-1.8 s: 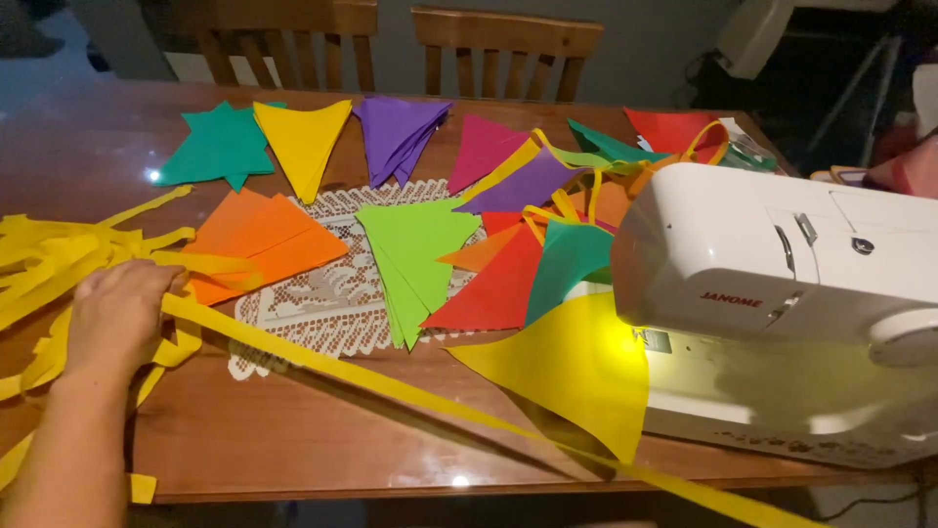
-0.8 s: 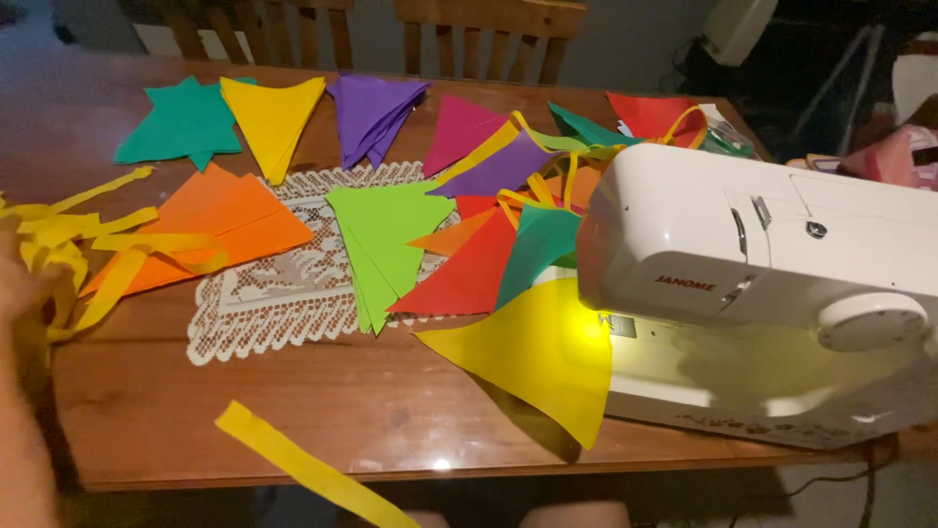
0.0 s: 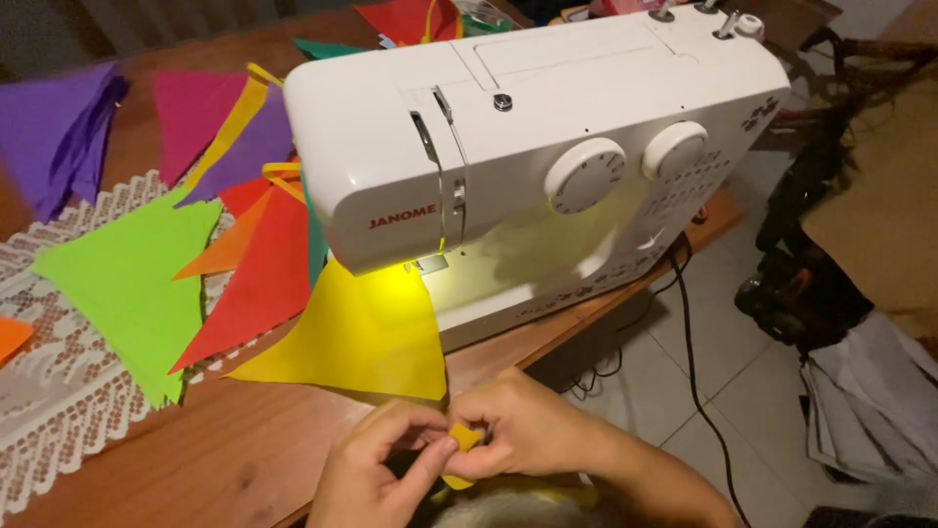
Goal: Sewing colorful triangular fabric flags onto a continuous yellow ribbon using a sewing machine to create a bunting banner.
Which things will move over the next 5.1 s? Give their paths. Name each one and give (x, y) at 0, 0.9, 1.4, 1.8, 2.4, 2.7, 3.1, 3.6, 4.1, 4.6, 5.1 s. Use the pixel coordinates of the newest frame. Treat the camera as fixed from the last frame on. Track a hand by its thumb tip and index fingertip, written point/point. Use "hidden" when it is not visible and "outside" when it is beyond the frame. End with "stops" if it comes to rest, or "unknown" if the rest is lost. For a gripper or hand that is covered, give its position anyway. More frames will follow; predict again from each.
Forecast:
long yellow ribbon strip: (463, 443) (423, 420) (421, 437) (417, 449) (425, 445) (431, 443) (448, 437) (447, 386) (466, 307) (453, 302) (440, 302)
yellow triangular flag: (363, 340) (363, 340) (363, 340) (363, 340) (363, 340) (363, 340) (363, 340) (363, 340) (417, 342) (409, 334) (412, 349)
left hand: (451, 443)/(447, 433) (406, 422)/(408, 423) (420, 437)/(430, 427) (416, 445)/(436, 436) (420, 443)/(424, 442) (422, 442)/(426, 442) (424, 435)/(432, 434) (417, 401)/(417, 378) (401, 359)/(409, 311) (370, 334)/(406, 302) (423, 389)/(409, 309)
right hand: (449, 456)/(468, 447) (422, 429)/(431, 427) (435, 440)/(424, 428) (443, 467)/(420, 442) (446, 465)/(429, 441) (451, 463)/(436, 439) (459, 458)/(430, 433) (480, 389)/(476, 381) (468, 318)/(475, 313) (449, 303)/(457, 307) (440, 307)/(448, 310)

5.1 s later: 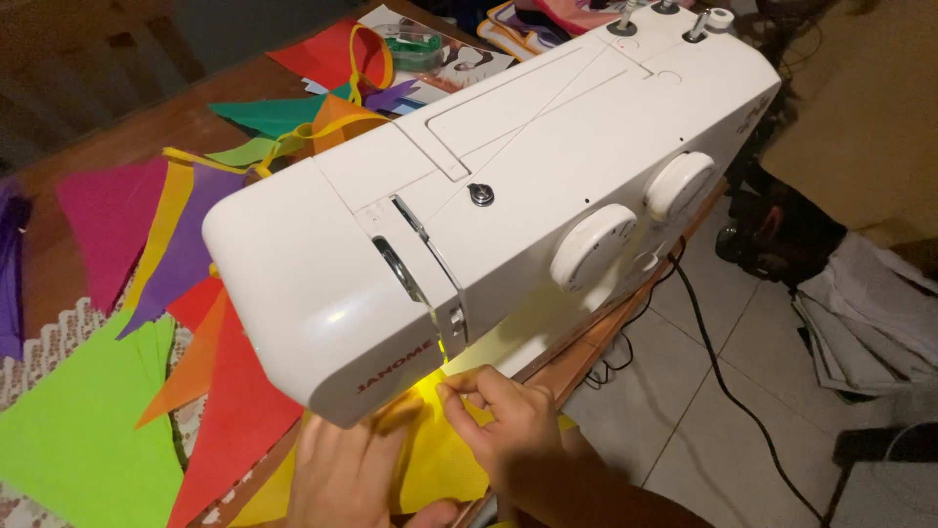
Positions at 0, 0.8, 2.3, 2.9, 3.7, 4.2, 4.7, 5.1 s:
long yellow ribbon strip: (444, 386) (435, 391) (436, 406) (431, 403) (431, 400) (432, 391) (427, 384) (450, 404)
yellow triangular flag: (428, 458) (429, 461) (434, 466) (428, 458) (297, 449) (297, 452) (292, 449) (286, 446)
left hand: (453, 509)/(412, 405) (458, 498)/(419, 395) (471, 515)/(433, 384) (464, 497)/(412, 393) (443, 473)/(427, 398) (451, 476)/(433, 402) (443, 462)/(429, 391) (432, 454)/(420, 397)
right hand: (446, 392)/(454, 392) (439, 391)/(435, 387) (443, 414)/(461, 416) (444, 417)/(472, 421) (479, 459)/(443, 384) (480, 458)/(437, 383) (463, 453)/(431, 381) (460, 430)/(448, 372)

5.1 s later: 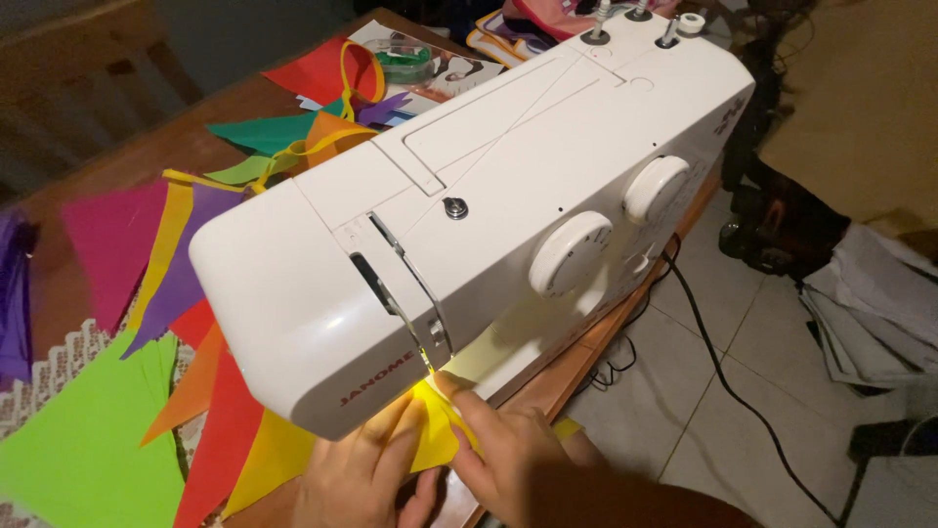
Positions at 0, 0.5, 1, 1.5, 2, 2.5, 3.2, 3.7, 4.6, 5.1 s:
long yellow ribbon strip: (447, 411) (430, 400) (487, 460) (490, 455) (492, 467) (489, 484) (491, 479) (492, 459) (457, 440) (432, 401)
yellow triangular flag: (286, 458) (289, 462) (292, 452) (287, 450) (294, 465) (311, 463) (309, 464) (301, 464) (292, 452) (298, 459)
left hand: (431, 460)/(417, 405) (440, 472)/(428, 415) (448, 477)/(433, 403) (448, 462)/(430, 394) (426, 450)/(438, 405) (462, 484)/(448, 422) (431, 463)/(444, 416) (443, 462)/(437, 399) (433, 468)/(433, 426) (434, 471)/(434, 421)
right hand: (458, 436)/(444, 379) (480, 448)/(437, 398) (561, 354)/(585, 328) (596, 316)/(642, 277) (603, 315)/(636, 280) (604, 313)/(635, 281) (601, 315)/(648, 281) (603, 316)/(652, 286) (479, 457)/(451, 418) (475, 459)/(445, 413)

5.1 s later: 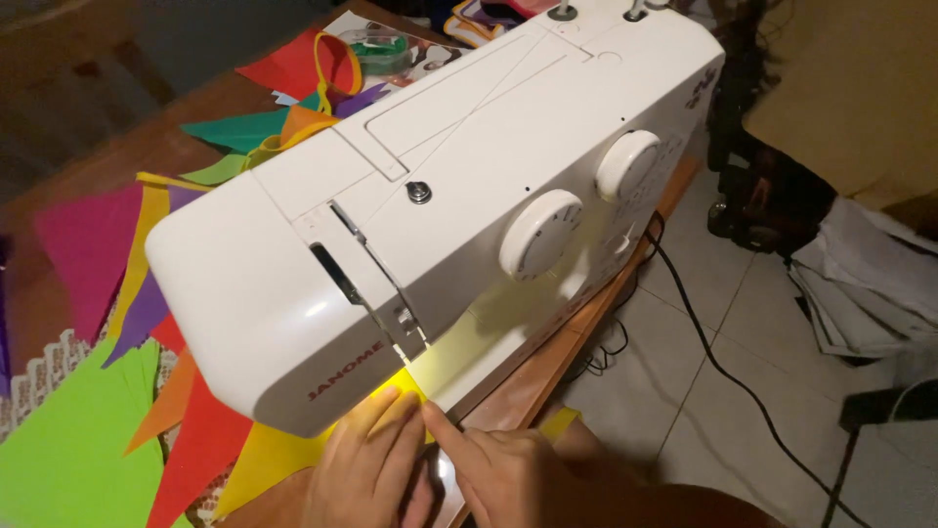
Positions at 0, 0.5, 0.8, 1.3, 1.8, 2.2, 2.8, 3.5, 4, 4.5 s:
long yellow ribbon strip: (416, 393) (412, 386) (407, 384) (403, 396) (416, 400) (405, 379) (397, 381) (414, 388) (417, 400) (416, 399)
yellow triangular flag: (281, 458) (271, 451) (246, 443) (225, 422) (216, 411) (215, 414) (206, 410) (202, 382) stops
left hand: (422, 463)/(419, 413) (416, 454)/(416, 406) (411, 448)/(409, 392) (413, 443)/(390, 381) (414, 448)/(386, 386) (422, 450)/(389, 382) (418, 461)/(382, 382) (408, 449)/(368, 379) (424, 462)/(399, 372) (427, 462)/(402, 371)
right hand: (463, 449)/(430, 404) (467, 433)/(423, 393) (447, 432)/(414, 387) (432, 434)/(409, 375) (428, 421)/(416, 371) (447, 445)/(415, 380) (435, 429)/(407, 369) (428, 420)/(427, 386) (456, 448)/(427, 404) (473, 444)/(428, 404)

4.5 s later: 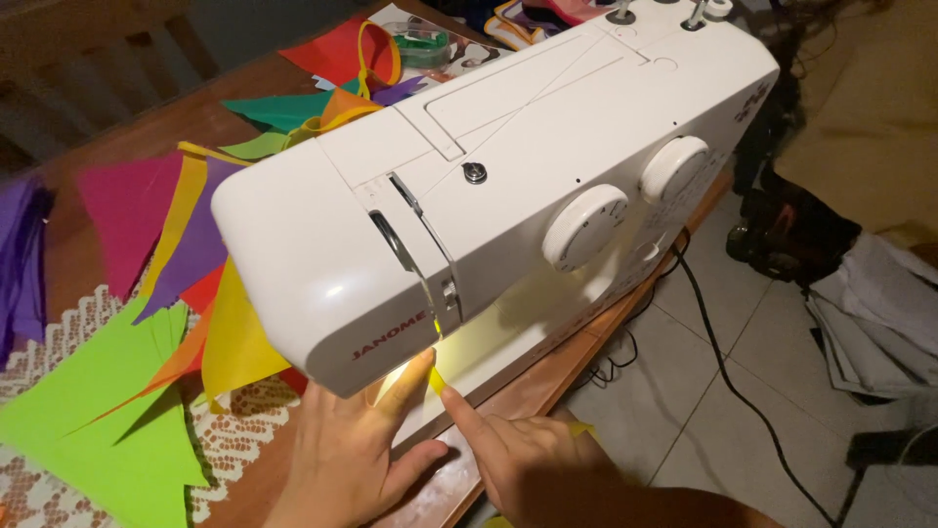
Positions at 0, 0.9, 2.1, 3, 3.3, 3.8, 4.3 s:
long yellow ribbon strip: (437, 381) (429, 358) (473, 368) stops
yellow triangular flag: (237, 345) (251, 367) (293, 331) (295, 320) (291, 322) (283, 317) (245, 356)
multicolored bunting garland: (193, 249) (193, 249) (193, 249) (214, 233) (211, 229) (224, 235) (199, 191)
left hand: (446, 440)/(428, 350) (442, 444)/(416, 359) (293, 381)/(289, 322) (305, 383)/(293, 328) (310, 385)/(291, 328) (310, 388)/(285, 328) (265, 398)/(290, 332)
right hand: (491, 428)/(451, 385) (449, 420)/(434, 362) (528, 295)/(530, 287) (293, 194)/(254, 147) (289, 185)/(272, 165) (285, 242)/(288, 217) (278, 146)/(251, 135)

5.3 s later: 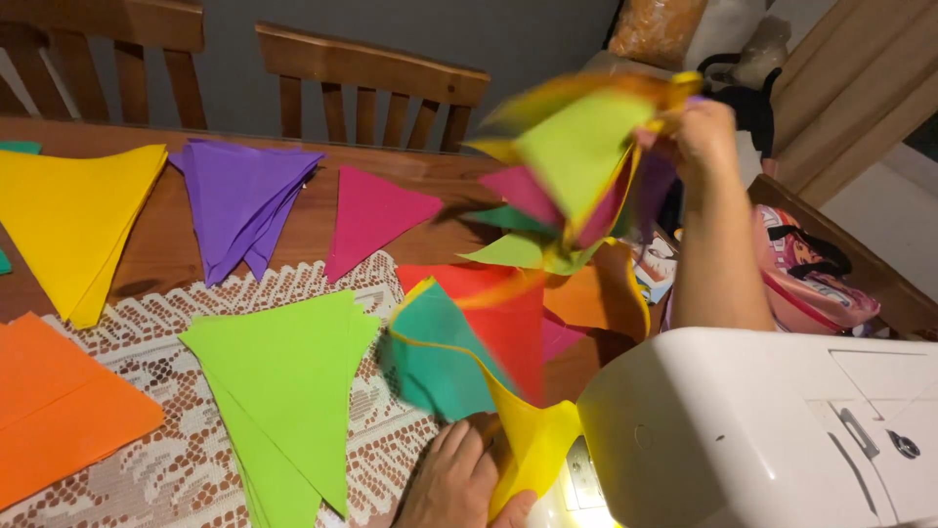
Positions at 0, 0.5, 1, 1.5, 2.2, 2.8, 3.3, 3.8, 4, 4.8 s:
yellow triangular flag: (533, 443) (530, 435) (533, 437) (522, 438) (559, 324) stops
multicolored bunting garland: (579, 198) (613, 242) (604, 251) (604, 251) (603, 235) (699, 258) stops
purple triangular flag: (242, 198) (242, 198) (242, 198) (242, 198) (242, 198) (242, 198) (242, 198) (242, 198) (248, 191) (228, 100)
red triangular flag: (491, 308) (491, 308) (452, 339) (441, 345) stops
left hand: (534, 490)/(498, 448) (528, 481)/(501, 419) (529, 483)/(502, 418) (533, 471)/(494, 425) (508, 441)/(499, 413) (560, 450)/(561, 414) unknown
right hand: (670, 118)/(674, 105) (484, 235)/(488, 224) (444, 303)/(442, 287) (502, 286)/(474, 268) (615, 200)/(615, 179) (642, 363)/(642, 336) (630, 446)/(641, 465) (672, 488)/(672, 475) (662, 513)/(650, 503) outside

